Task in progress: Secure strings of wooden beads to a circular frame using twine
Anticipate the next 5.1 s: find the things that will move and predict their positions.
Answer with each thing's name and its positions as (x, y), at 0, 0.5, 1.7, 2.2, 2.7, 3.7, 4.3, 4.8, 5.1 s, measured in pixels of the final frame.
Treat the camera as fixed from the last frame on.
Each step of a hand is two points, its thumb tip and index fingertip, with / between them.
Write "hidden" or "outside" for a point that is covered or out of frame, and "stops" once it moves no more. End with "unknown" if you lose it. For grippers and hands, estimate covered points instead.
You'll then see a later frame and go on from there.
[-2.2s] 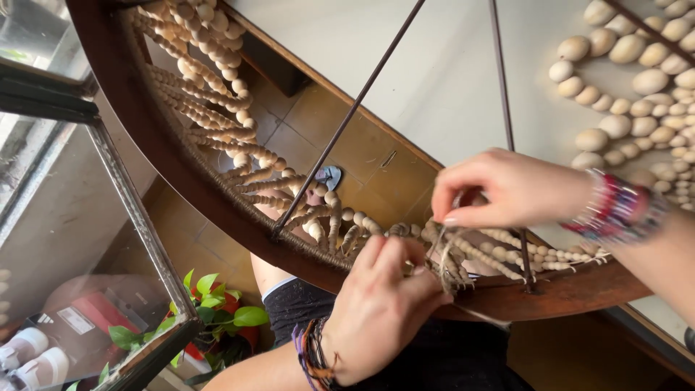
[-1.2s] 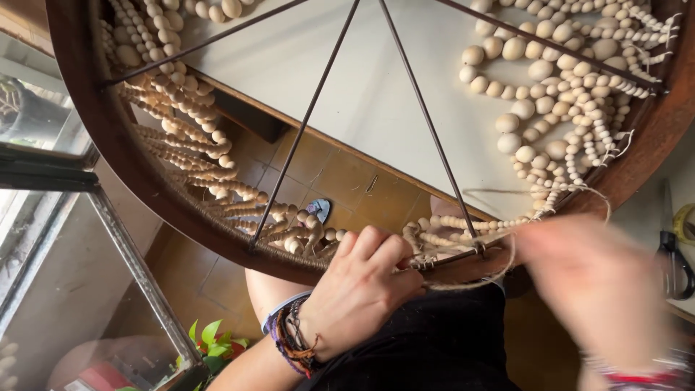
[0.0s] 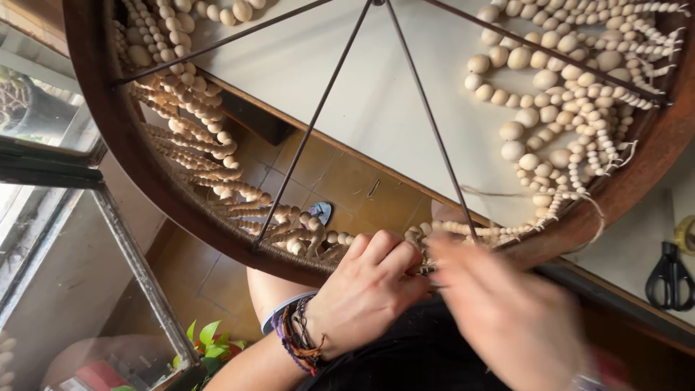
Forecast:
jute twine: (595, 212) (567, 236) (529, 247) (435, 280) (427, 268) (502, 226) (411, 207) (420, 245) (426, 214)
metal needle: hidden hidden hidden hidden hidden hidden (425, 170) (470, 199) (446, 247)
left hand: (425, 283)/(410, 287) (422, 282)/(406, 289) (421, 281)/(394, 293) (428, 285)/(408, 289) (422, 275)/(408, 283) (412, 267)/(405, 274) (405, 246)/(393, 255) (402, 257)/(389, 269) (410, 231)/(392, 242)
right hand: (447, 275)/(434, 249) (469, 268)/(453, 256) (430, 291)/(427, 280) (444, 281)/(439, 247) (430, 288)/(431, 262) (412, 212)/(416, 229) (433, 157)/(429, 174) (490, 203)/(488, 196) (469, 229)/(464, 231)

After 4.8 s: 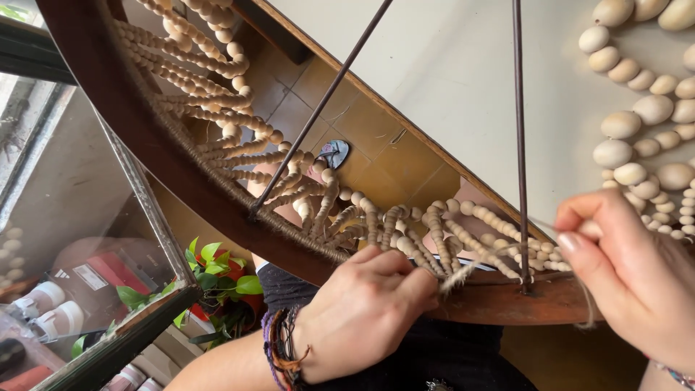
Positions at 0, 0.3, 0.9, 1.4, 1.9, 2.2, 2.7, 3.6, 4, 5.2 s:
jute twine: (462, 275) (482, 240) (481, 262) (446, 288) (438, 284) (479, 333) (483, 316) (482, 314) (484, 316) (516, 324)
metal needle: (541, 225) (494, 285) (548, 259) hidden hidden hidden hidden hidden hidden hidden
left hand: (439, 297)/(417, 302) (455, 261)/(429, 270) (453, 289)/(428, 299) (445, 277)/(416, 286) (422, 291)/(406, 291) (420, 310)/(409, 318) (419, 298)/(417, 304) (422, 300)/(416, 306) (423, 300)/(417, 307) (449, 326)/(443, 311)
right hand: (569, 240)/(567, 227) (533, 272)/(524, 274) (536, 270)/(532, 269) (454, 315)/(447, 312) (458, 322)/(449, 320) (448, 229)/(422, 219) (433, 246)/(433, 258) (426, 257)/(437, 261) (435, 247)/(438, 259) outside/(684, 270)

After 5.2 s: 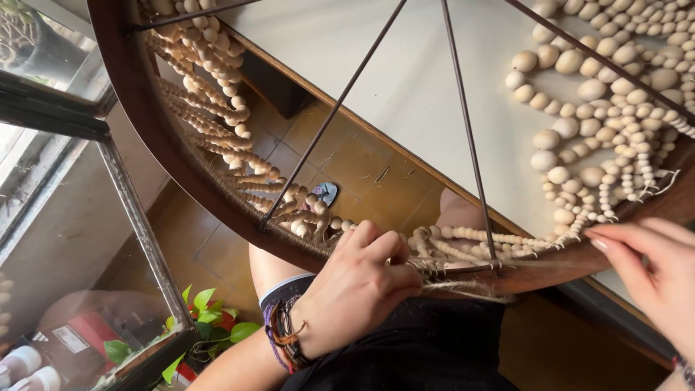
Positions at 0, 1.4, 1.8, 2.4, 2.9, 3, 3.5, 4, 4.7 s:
jute twine: (478, 286) (485, 298) (491, 277) (481, 308) (479, 305) (439, 277) (448, 284) (463, 279) (449, 232)
left hand: (425, 288)/(420, 281) (434, 291)/(422, 284) (438, 298)/(422, 292) (434, 295)/(420, 298) (435, 293)/(418, 296) (431, 288)/(418, 292) (436, 289)/(420, 288) (435, 290)/(429, 290) (415, 271)/(414, 265)
right hand: (601, 238)/(590, 229) (575, 263)/(567, 256) (584, 288)/(573, 279) (571, 280)/(605, 246) (514, 286)/(527, 259) (443, 281)/(439, 268) (464, 283)/(450, 279) (515, 281)/(502, 264) (481, 248)/(464, 224)

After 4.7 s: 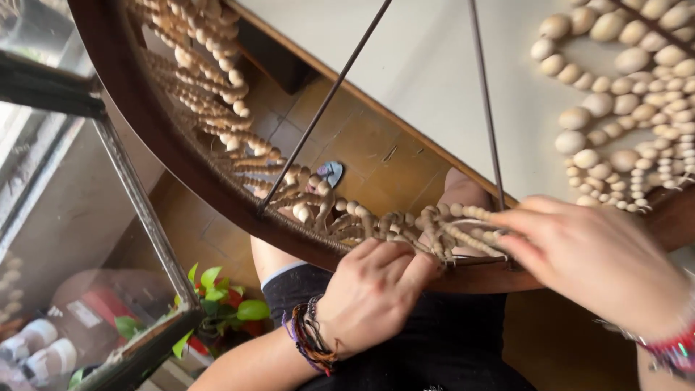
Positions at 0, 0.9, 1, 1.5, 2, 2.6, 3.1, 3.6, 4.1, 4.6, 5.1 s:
jute twine: (467, 226) (527, 221) (524, 219) (548, 243) (559, 258) (473, 254) (482, 289) (449, 219) (430, 253) (439, 279) (456, 284)
metal needle: hidden (427, 229) (428, 239) hidden hidden (524, 179) (495, 235) (463, 296) hidden hidden hidden
left hand: (429, 268)/(427, 262) (429, 249)/(414, 206) (438, 253)/(427, 237) (448, 228)/(435, 244) (422, 257)/(395, 242) (430, 264)/(423, 268) (426, 277)/(433, 279) (428, 251)/(439, 251) (415, 249)/(409, 258) (420, 266)/(405, 276) (417, 275)/(421, 269)
right hand: (501, 243)/(483, 216) (472, 119)/(467, 152) (472, 118)/(470, 154) (457, 147)/(458, 168) (450, 176)/(469, 186) (559, 182)/(525, 161) (611, 256)/(601, 246) (507, 290)/(494, 291) (457, 298)/(434, 264) (481, 307)/(450, 285) (400, 245)/(410, 252)

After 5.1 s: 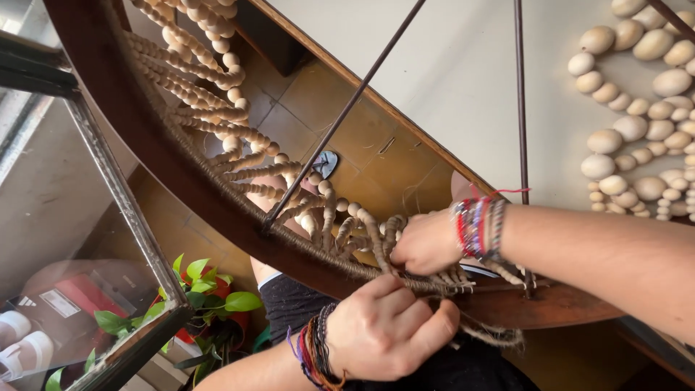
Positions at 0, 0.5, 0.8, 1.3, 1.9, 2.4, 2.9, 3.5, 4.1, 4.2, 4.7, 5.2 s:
jute twine: (489, 331) (490, 334) (496, 336) (518, 316) (513, 337) (506, 338) (511, 335) (515, 335) (519, 337) (520, 339) (532, 342) (571, 345)
metal needle: hidden (446, 269) (429, 271) (434, 236) hidden hidden hidden (421, 263) (428, 255) (430, 254) (494, 171) hidden
left hand: (445, 318)/(448, 308) (451, 314)/(450, 303) (454, 316)/(457, 304) (455, 308)/(455, 303) (462, 328)/(445, 326) (453, 322)/(448, 319) (456, 323)/(451, 316) (460, 322)/(454, 315) (461, 325)/(459, 318) (464, 327)/(465, 320) (484, 286)/(473, 287) (483, 332)/(477, 339)
right hand: (411, 261)/(419, 267) (427, 260)/(430, 264) (426, 256)/(425, 262) (429, 213)/(435, 219) (451, 245)/(403, 258) (421, 258)/(427, 259) (435, 256)/(429, 266) (433, 246)/(433, 255) (423, 243)/(419, 255) (434, 235)/(434, 240) (493, 188)/(474, 201) (663, 249)/(650, 237)

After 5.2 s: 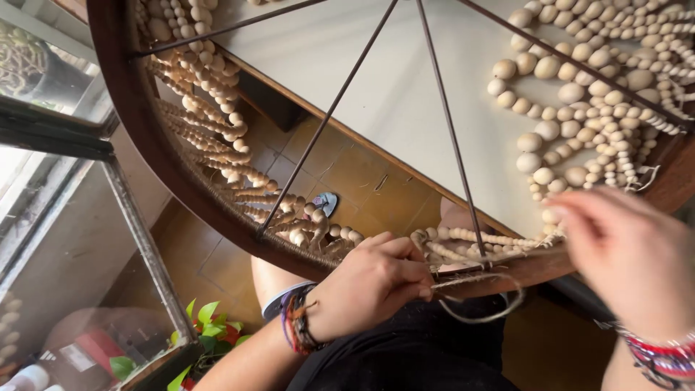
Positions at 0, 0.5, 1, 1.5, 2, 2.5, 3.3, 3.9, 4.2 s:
jute twine: (505, 291) (446, 301) (443, 252) (515, 289) (495, 289) (490, 314) (503, 316) (461, 328) (495, 296)
left hand: (431, 287)/(430, 297) (432, 301)/(428, 296) (433, 304)/(429, 298) (436, 310)/(431, 308) (438, 309)/(436, 304) (436, 309)/(432, 310) (435, 313)/(432, 312) (434, 322)/(431, 318) (429, 319)/(429, 315)
right hand: (563, 205)/(554, 199) (450, 289)/(449, 283) (433, 284)/(429, 269) (612, 288)/(603, 270) (582, 304)/(571, 277) (592, 285)/(580, 280) (641, 305)/(629, 291) (510, 298)/(520, 266) (651, 281)/(638, 275)

